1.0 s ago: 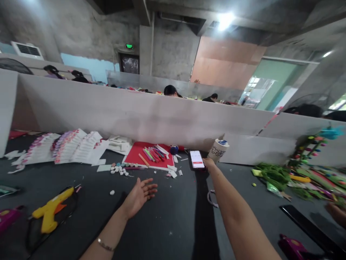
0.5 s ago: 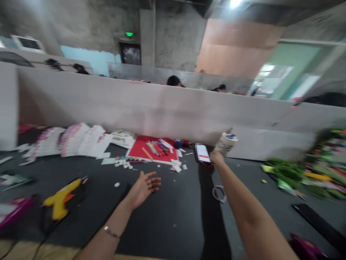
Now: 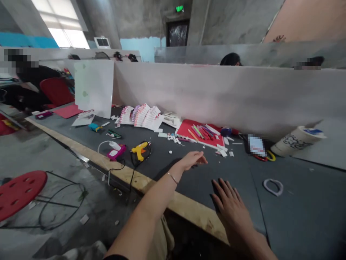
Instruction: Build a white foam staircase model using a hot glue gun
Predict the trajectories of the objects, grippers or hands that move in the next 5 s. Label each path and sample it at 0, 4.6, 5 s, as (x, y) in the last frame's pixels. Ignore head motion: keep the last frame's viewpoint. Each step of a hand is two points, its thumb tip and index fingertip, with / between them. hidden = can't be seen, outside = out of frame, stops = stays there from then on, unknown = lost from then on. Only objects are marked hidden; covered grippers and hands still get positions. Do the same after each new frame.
left hand: (203, 149)/(204, 160) (129, 106)/(125, 103) (169, 122)/(176, 121)
right hand: (212, 198)/(210, 184) (182, 187)/(180, 175) (180, 188)/(179, 176)

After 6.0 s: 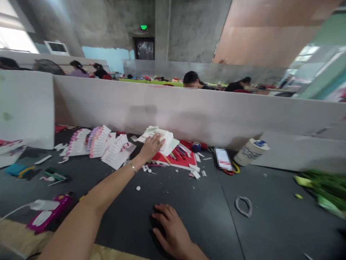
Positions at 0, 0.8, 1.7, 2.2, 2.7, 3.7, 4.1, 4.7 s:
large rectangular white foam sheet: hidden hidden hidden hidden (194, 177) (228, 162) (194, 201) (160, 209)
stack of white foam pieces: (159, 139) (214, 211) (217, 205) (214, 198) (214, 198) (214, 198) (214, 198) (202, 189)
small white foam rectangle: hidden hidden hidden (196, 212) (192, 220) stops
left hand: (156, 147)/(165, 140) (214, 241)/(213, 211) (182, 196)/(185, 187) (192, 216)/(196, 212) (184, 196)/(180, 183) (201, 223)/(201, 202) (176, 191)/(171, 182) (150, 198)/(143, 184)
right hand: (155, 231)/(151, 218) (230, 207)/(225, 206) (210, 210)/(205, 210) (222, 215)/(207, 203) (217, 197)/(212, 189) (239, 183)/(241, 184) (218, 207)/(216, 205) (209, 184)/(208, 182)

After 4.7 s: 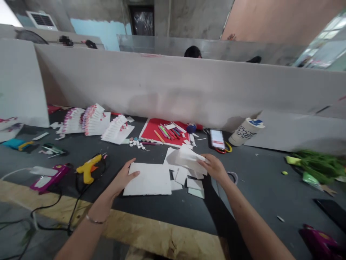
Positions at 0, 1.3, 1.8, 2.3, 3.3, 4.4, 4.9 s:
black smartphone: (217, 139) hidden (220, 147) stops
scissors with red and yellow handles: (223, 149) hidden (239, 147) (247, 169) (225, 199) (213, 214) (187, 175)
large rectangular white foam sheet: (148, 179) (148, 182) (148, 182) (148, 182) (136, 187) (133, 185) (140, 183)
stack of white foam pieces: (187, 160) (194, 152) stops
left hand: (140, 170)/(134, 159) (204, 159)/(200, 149) (189, 151)/(187, 141) (155, 181)/(156, 166) (133, 169)/(134, 163) unknown

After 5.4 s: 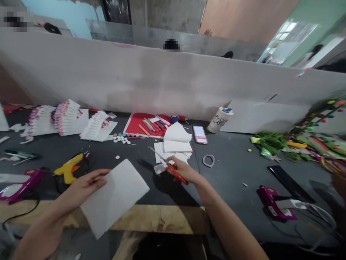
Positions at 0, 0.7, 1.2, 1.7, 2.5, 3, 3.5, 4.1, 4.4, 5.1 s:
yellow hot glue gun: (69, 168) (69, 168) (69, 168) (69, 168) (69, 168) (69, 168) (69, 168) (71, 172) (75, 172) (115, 172)
scissors with red and yellow handles: (171, 168) (216, 180) (220, 180) (215, 179) (216, 182) stops
large rectangular white foam sheet: (115, 197) (134, 183) (133, 177) (156, 187) stops
small white foam rectangle: (159, 169) (159, 169) (159, 169) (165, 165) (134, 196) (146, 198) (152, 190) (148, 188) stops
small pale green foam rectangle: (182, 170) (182, 170) (182, 170) (182, 170) (174, 173) (162, 186) (153, 205) (152, 201) stops
left hand: (113, 176)/(113, 174) (132, 168)/(134, 168) (140, 190)/(139, 177) (168, 175)/(175, 172) (140, 205)/(146, 191) (144, 206)/(149, 194) (155, 196)/(155, 186) (68, 179)/(69, 173) (74, 174)/(67, 179) (96, 175)/(93, 175)
right hand: (166, 171)/(166, 165) (213, 184)/(212, 176) (220, 184)/(216, 176) (217, 182)/(214, 175) (180, 180)/(178, 173) (172, 192)/(165, 185) (166, 207)/(157, 204) (165, 207)/(159, 203) (164, 206)/(156, 201) (112, 183)/(112, 178)

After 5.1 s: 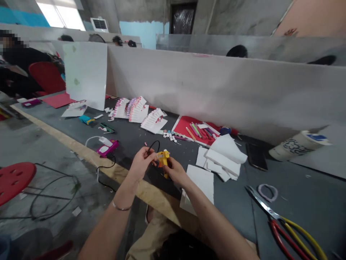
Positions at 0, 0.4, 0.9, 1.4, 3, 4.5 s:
yellow hot glue gun: (163, 158) (195, 169) (241, 190) (265, 197) (230, 204) (148, 137)
small pale green foam rectangle: (194, 197) (194, 197) (194, 197) (194, 197) (194, 197) (211, 192)
left hand: (159, 155)/(155, 154) (167, 166)/(164, 165) (173, 179)/(172, 187) (193, 198)/(184, 204) (218, 218)/(219, 209) (191, 182)/(195, 176)
right hand: (162, 166)/(161, 162) (195, 179)/(194, 170) (233, 195)/(231, 188) (283, 204)/(246, 193) unknown

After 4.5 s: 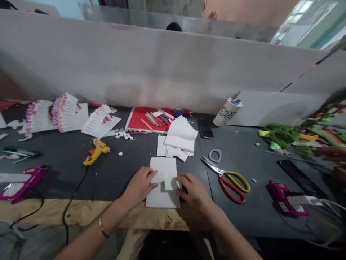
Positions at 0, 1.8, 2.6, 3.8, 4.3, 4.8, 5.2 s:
yellow hot glue gun: (98, 150) (98, 150) (98, 150) (149, 163) (159, 174) (160, 175) (157, 176)
bunch of small white foam discs: (123, 134) (125, 138) (130, 147) (123, 149) stops
left hand: (154, 182)/(157, 173) (129, 142)/(126, 135) (126, 146)/(130, 141) (140, 183)/(140, 175) (149, 192)/(153, 184) (149, 195)/(154, 187) (146, 194)/(149, 186)
right hand: (178, 188)/(173, 181) (126, 136)/(128, 132) (142, 142)/(135, 138) (161, 179)/(160, 169) (173, 189)/(170, 180) (174, 190)/(170, 182) (172, 191)/(170, 177)

